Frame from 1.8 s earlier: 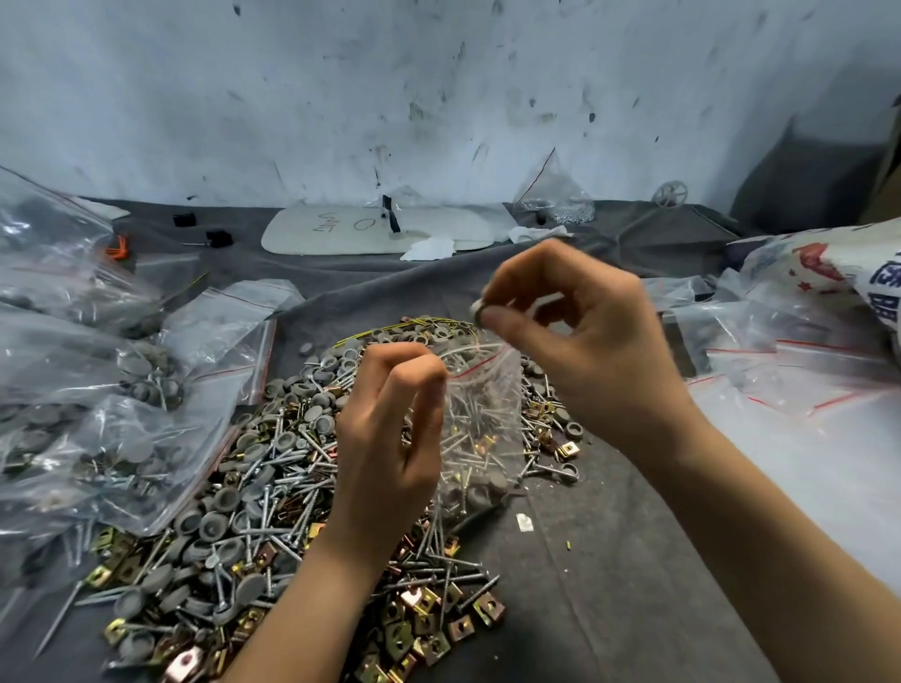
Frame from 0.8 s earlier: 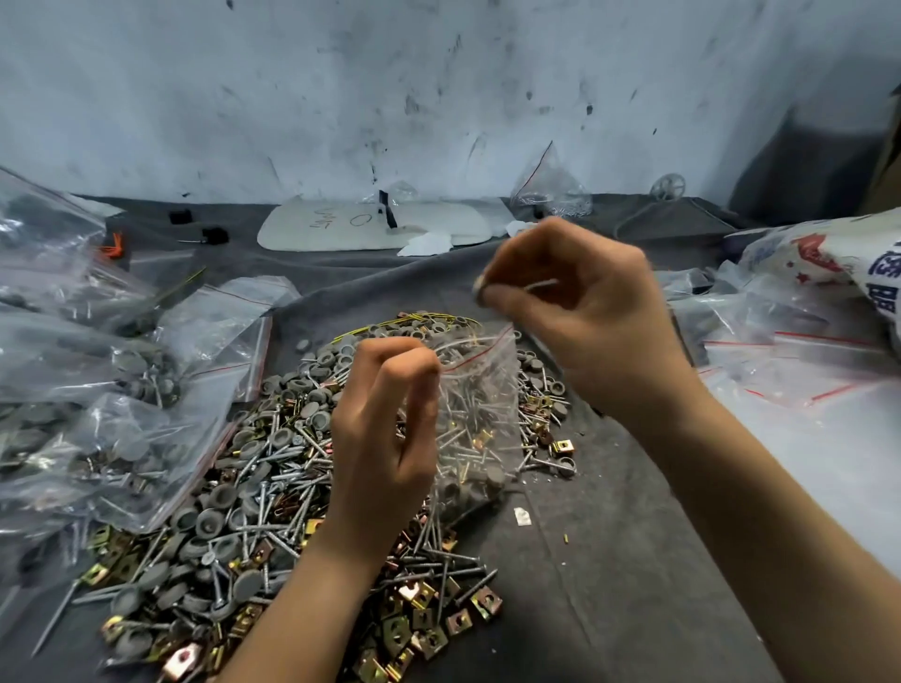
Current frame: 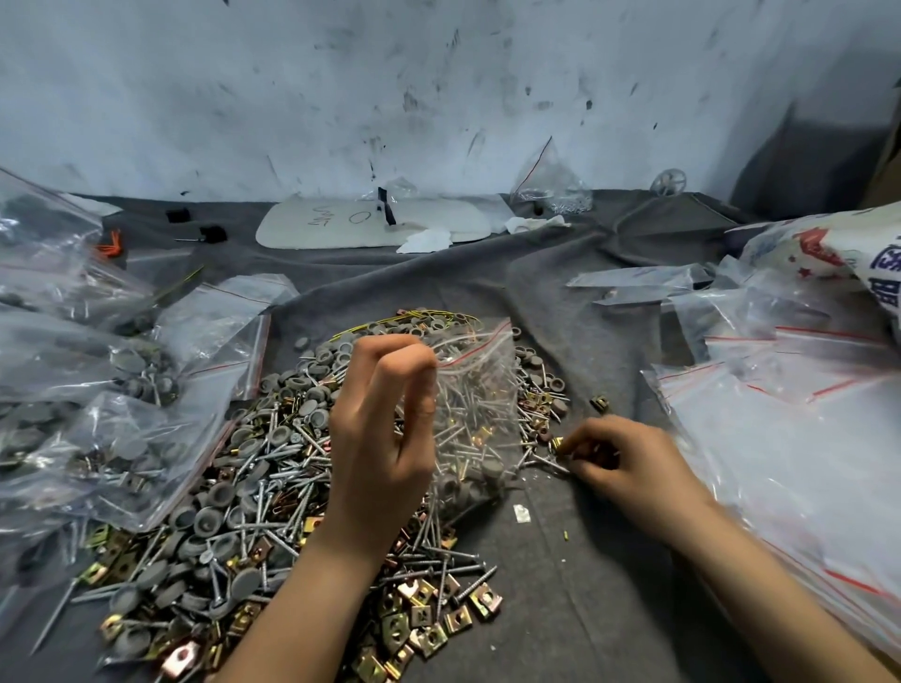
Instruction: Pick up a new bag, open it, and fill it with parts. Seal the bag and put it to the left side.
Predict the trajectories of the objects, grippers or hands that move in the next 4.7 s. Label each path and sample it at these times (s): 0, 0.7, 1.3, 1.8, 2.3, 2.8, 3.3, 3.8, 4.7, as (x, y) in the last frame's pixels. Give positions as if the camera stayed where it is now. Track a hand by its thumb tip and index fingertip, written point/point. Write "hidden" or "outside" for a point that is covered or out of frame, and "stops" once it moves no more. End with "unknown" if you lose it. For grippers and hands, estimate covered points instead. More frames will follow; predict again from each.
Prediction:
clear zip bag with red seal: (473, 418) (479, 426) (521, 452) (533, 478) (532, 501) (535, 503) (539, 493) (539, 485) (542, 514)
small grey plastic washer: (566, 460) (485, 294) hidden hidden hidden hidden hidden hidden hidden
left hand: (424, 365)/(433, 356) (437, 364)/(443, 359) (469, 379)/(484, 348) (487, 440)/(512, 336) (534, 452)/(555, 337) (535, 452)/(557, 340) (531, 444)/(526, 452) (509, 445)/(505, 455) (566, 454)/(556, 451)
right hand: (573, 467)/(556, 456) (476, 300)/(496, 279) (570, 385)/(564, 355) (584, 416)/(589, 406) (533, 458)/(530, 447) (537, 463)/(541, 457) (559, 444)/(579, 441) (584, 434)/(605, 431) (587, 462)/(576, 450)

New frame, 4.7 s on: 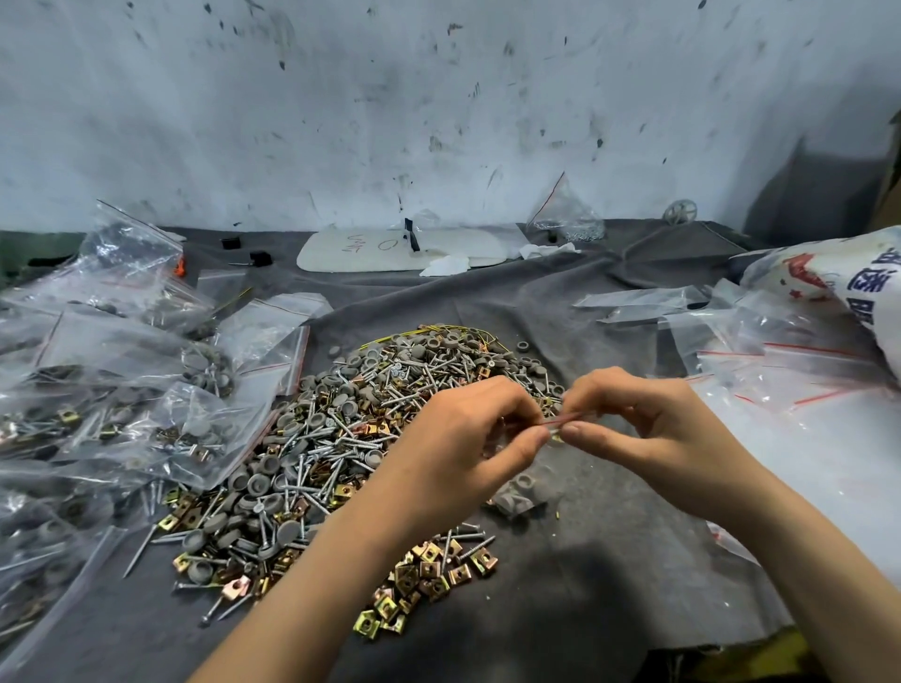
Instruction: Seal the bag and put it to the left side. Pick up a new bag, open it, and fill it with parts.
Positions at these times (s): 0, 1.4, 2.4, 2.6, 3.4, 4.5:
clear zip bag with red seal: (524, 475) (199, 301) hidden hidden hidden hidden
clear zip bag with red seal: hidden hidden (631, 298) (631, 298) (631, 298) (626, 333)
left hand: (545, 428)/(538, 427) (193, 213)/(171, 228) (476, 408)/(485, 338) (476, 410)/(486, 342) (465, 414)/(486, 358) (467, 419)/(490, 385)
right hand: (558, 431)/(553, 425) (632, 337)/(629, 355) (672, 366)/(654, 350) (662, 359)/(671, 356) (632, 359)/(650, 359) (627, 354)/(645, 353)

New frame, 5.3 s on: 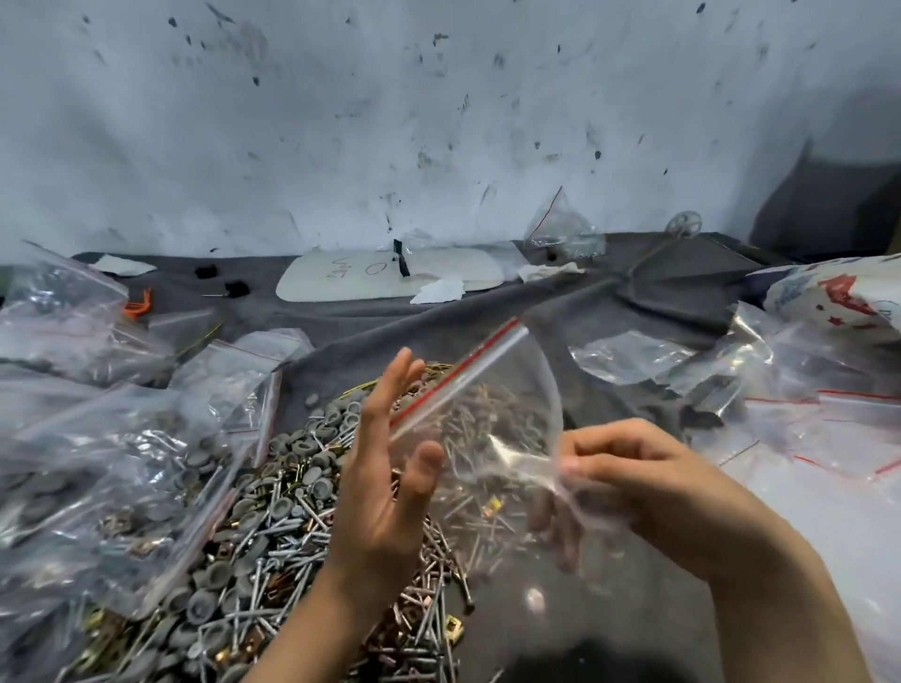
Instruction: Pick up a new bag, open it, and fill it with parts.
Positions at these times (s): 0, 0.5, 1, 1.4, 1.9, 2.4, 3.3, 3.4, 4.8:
clear zip bag with red seal: (486, 437) (538, 581) (531, 568) (508, 569) (543, 630) (525, 615) (530, 616) (526, 616) (540, 594)
left hand: (448, 439)/(425, 354) (491, 491)/(492, 482) (454, 466)/(461, 488) (434, 471)/(446, 495) (465, 508)/(491, 530) (441, 492)/(455, 510) (443, 493)/(463, 519) (434, 488)/(456, 512) (448, 482)/(465, 504)
right hand: (551, 478)/(554, 514) (549, 462)/(532, 444) (530, 533)/(548, 537) (551, 503)/(550, 506) (519, 455)/(511, 448) (534, 537)/(561, 547) (521, 513)/(518, 513) (497, 551)/(506, 553) (536, 427)/(521, 424)

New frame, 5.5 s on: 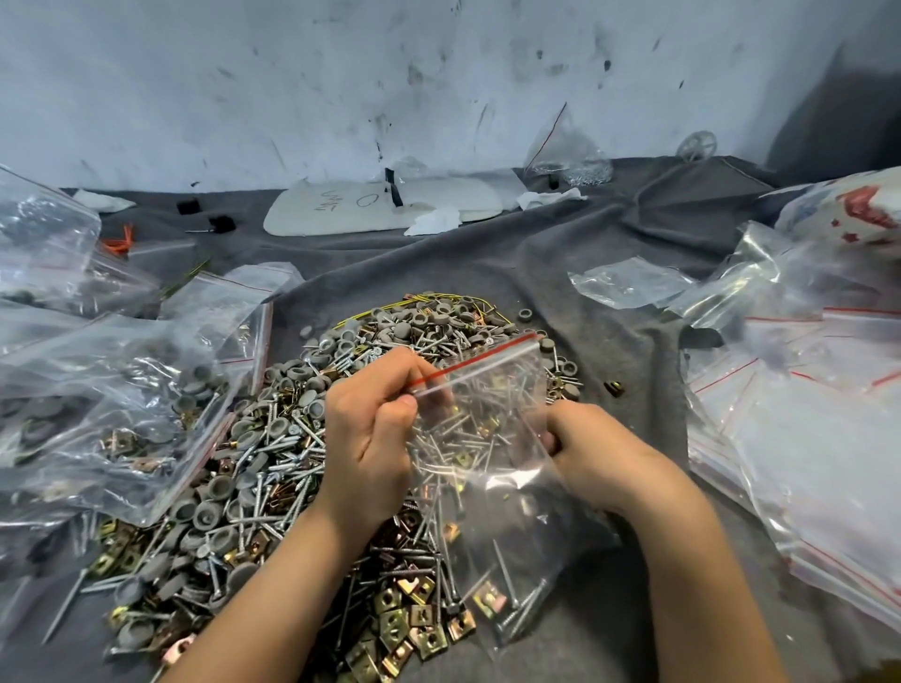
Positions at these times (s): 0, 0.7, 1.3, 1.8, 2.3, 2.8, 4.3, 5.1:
clear zip bag with red seal: (507, 486) (540, 521) (537, 501) (518, 496) (539, 516) (501, 479) (533, 499) (485, 446)
long silver screw: hidden (571, 302) (553, 344) hidden hidden hidden hidden hidden
left hand: (412, 387)/(443, 404) (463, 415)/(471, 437) (448, 399)/(453, 425) (434, 392)/(444, 420) (459, 403)/(464, 423) (420, 380)/(439, 402) (439, 391)/(448, 419) (391, 374)/(418, 394)
right hand: (505, 471)/(527, 468) (570, 306)/(571, 280) (559, 327)/(542, 328) (526, 413)/(530, 415) (519, 353)/(499, 319) (516, 436)/(517, 438) (492, 340)/(498, 318) (554, 431)/(539, 404)

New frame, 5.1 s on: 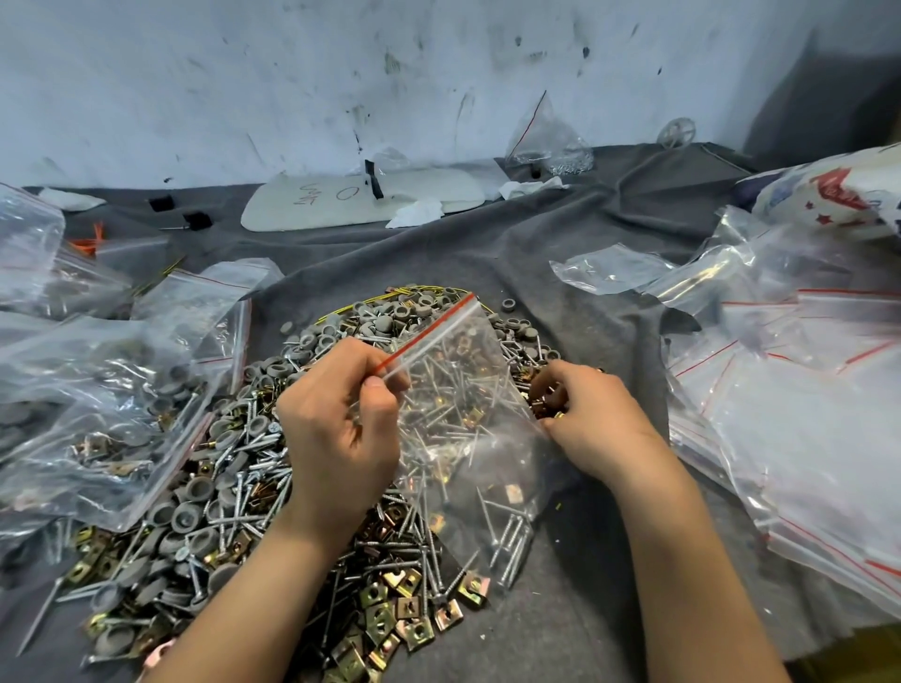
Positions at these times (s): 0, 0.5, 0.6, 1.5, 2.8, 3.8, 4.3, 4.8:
clear zip bag with red seal: (467, 437) (491, 435) (510, 434) (523, 460) (468, 431) (439, 402) (445, 404) (471, 437)
brass clip nut: (546, 401) (544, 334) (549, 298) (506, 350) hidden hidden hidden hidden
brass clip nut: hidden hidden hidden hidden hidden (504, 393) (515, 327) (470, 344)
left hand: (370, 367)/(399, 386) (394, 363)/(413, 384) (422, 374)/(432, 389) (444, 388)/(450, 398) (384, 363)/(409, 379) (353, 362)/(382, 352) (378, 371)/(398, 371) (421, 402)/(435, 400)
right hand: (539, 419)/(523, 393) (533, 331)/(542, 322) (546, 302)/(561, 284) (506, 341)/(500, 332) (537, 432)/(539, 431) (471, 393)/(470, 393) (514, 339)/(503, 326) (474, 351)/(459, 338)

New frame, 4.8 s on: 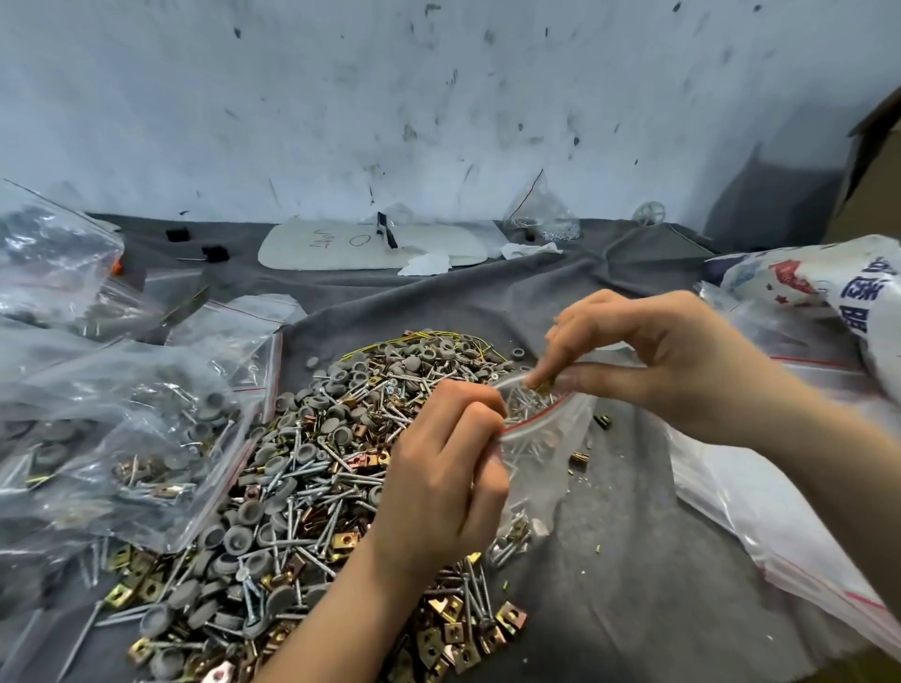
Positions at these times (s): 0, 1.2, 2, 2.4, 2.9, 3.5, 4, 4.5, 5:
clear zip bag with red seal: (535, 465) (542, 464) (550, 466) (550, 467) (534, 451) (535, 454) (545, 452) (535, 453) (528, 412)
brass clip nut: hidden hidden hidden (496, 381) (543, 319) hidden hidden hidden hidden
left hand: (490, 432)/(502, 432) (492, 435)/(506, 432) (502, 441)/(511, 445) (500, 447)/(513, 452) (482, 417)/(500, 409) (488, 399)/(499, 394) (497, 407)/(506, 403) (505, 408)/(512, 396) (458, 350)/(474, 335)
right hand: (545, 390)/(533, 379) (515, 317)/(522, 298) (546, 356)/(543, 349) (499, 399)/(490, 386) (540, 326)/(539, 306) (539, 325)/(532, 341) (498, 382)/(497, 367) (513, 370)/(505, 355) (613, 319)/(600, 294)

